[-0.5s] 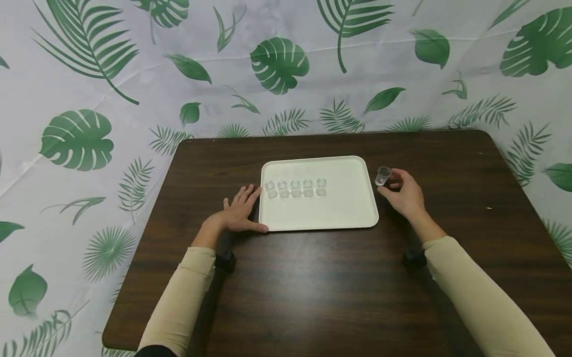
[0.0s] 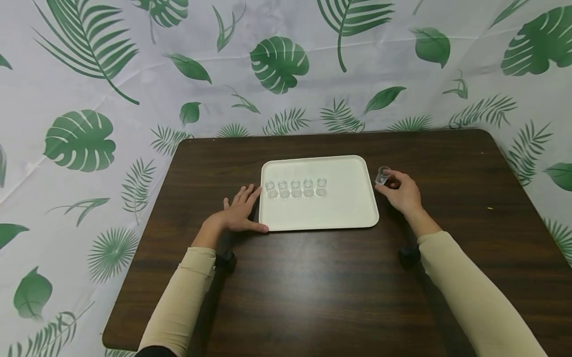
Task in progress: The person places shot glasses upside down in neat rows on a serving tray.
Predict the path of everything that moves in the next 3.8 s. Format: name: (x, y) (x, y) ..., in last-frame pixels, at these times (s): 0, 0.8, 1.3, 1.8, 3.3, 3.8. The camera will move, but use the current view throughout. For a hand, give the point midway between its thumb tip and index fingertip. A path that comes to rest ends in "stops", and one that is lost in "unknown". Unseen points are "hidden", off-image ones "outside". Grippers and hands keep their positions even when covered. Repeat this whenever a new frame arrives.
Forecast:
clear shot glass: (382, 177) (383, 180) (388, 179) (391, 178) (347, 176) (335, 185)
right hand: (384, 178) (384, 184) (388, 184) (390, 181) (347, 172) (336, 181)

